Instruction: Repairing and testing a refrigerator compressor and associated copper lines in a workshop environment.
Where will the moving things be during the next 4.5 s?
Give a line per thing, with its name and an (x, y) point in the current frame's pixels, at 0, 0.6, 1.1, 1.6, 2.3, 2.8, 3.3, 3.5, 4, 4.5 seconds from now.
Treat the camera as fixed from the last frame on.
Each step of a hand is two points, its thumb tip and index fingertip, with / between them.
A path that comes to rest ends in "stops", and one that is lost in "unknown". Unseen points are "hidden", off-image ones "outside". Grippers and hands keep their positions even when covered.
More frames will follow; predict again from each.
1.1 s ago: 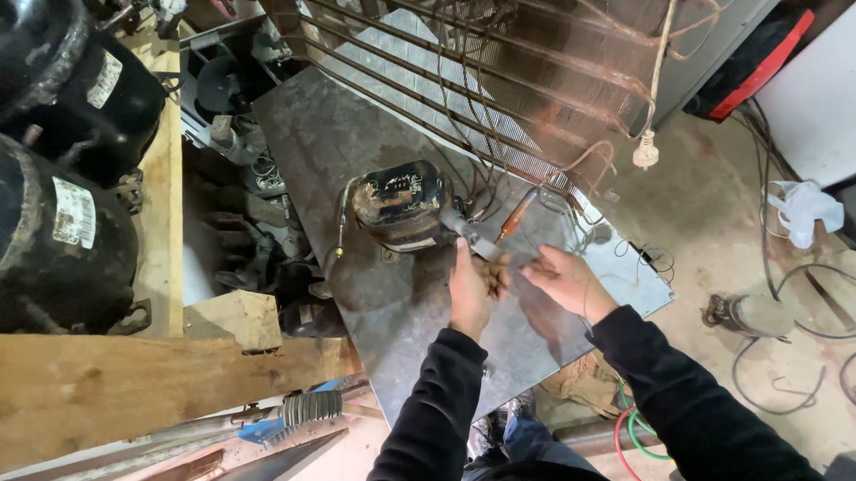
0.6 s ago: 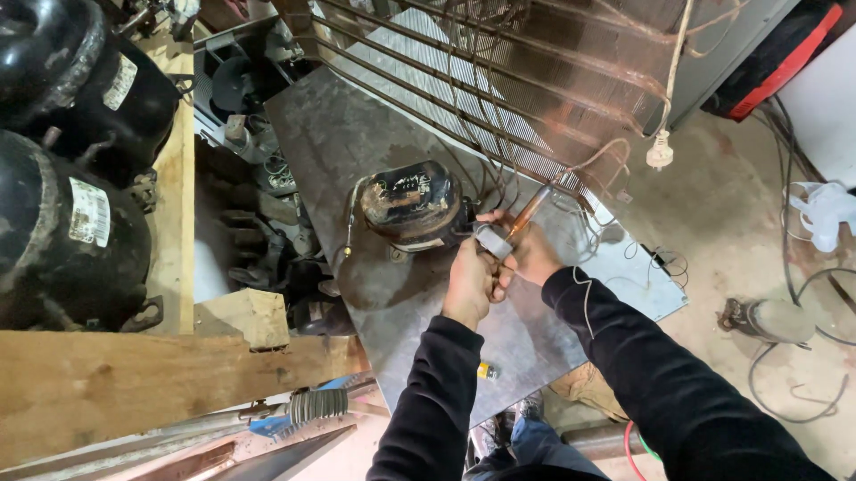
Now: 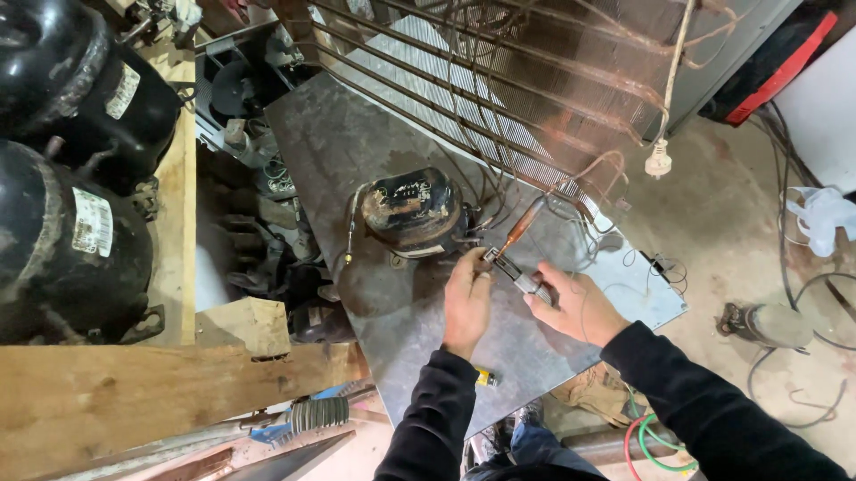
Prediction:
grey metal tube cutter: (515, 274) (504, 276) (495, 285) (491, 314) (538, 286) (526, 300) (530, 301) (524, 300) (521, 296) (495, 328)
thin copper capillary tube: (583, 301) (583, 301) (581, 290) (580, 283) (586, 280) (579, 284) (568, 295) (566, 292) (566, 295) (570, 303)
left hand: (482, 274)/(480, 251) (482, 282)/(493, 263) (475, 264)/(482, 262) (511, 296)/(480, 260) (565, 277)/(489, 243) (551, 287)/(482, 261) (558, 286)/(492, 251) (554, 283)/(489, 252) (551, 277)/(487, 247) (493, 289)/(500, 278)
right hand: (529, 303)/(537, 269) (510, 315)/(523, 281) (539, 274)/(534, 251) (507, 221)/(509, 205) (506, 218)/(508, 201) (514, 242)/(519, 237) (530, 264)/(537, 248) (534, 268)/(541, 261) (533, 276)/(542, 252) (536, 280)/(537, 271)

